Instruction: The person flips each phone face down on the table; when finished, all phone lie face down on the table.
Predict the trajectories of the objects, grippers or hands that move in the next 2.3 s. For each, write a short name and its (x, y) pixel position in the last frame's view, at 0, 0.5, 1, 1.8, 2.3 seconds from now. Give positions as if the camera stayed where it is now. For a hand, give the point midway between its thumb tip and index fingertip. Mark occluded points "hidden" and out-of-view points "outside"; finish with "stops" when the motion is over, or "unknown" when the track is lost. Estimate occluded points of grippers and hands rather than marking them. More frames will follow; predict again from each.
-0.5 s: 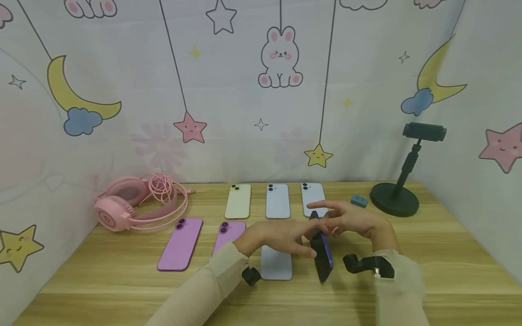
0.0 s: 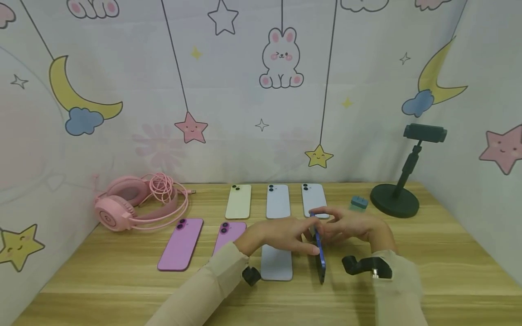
left hand: (315, 241) (310, 242) (308, 244) (311, 251) (311, 252)
right hand: (308, 218) (307, 223) (310, 222) (319, 224) (323, 225)

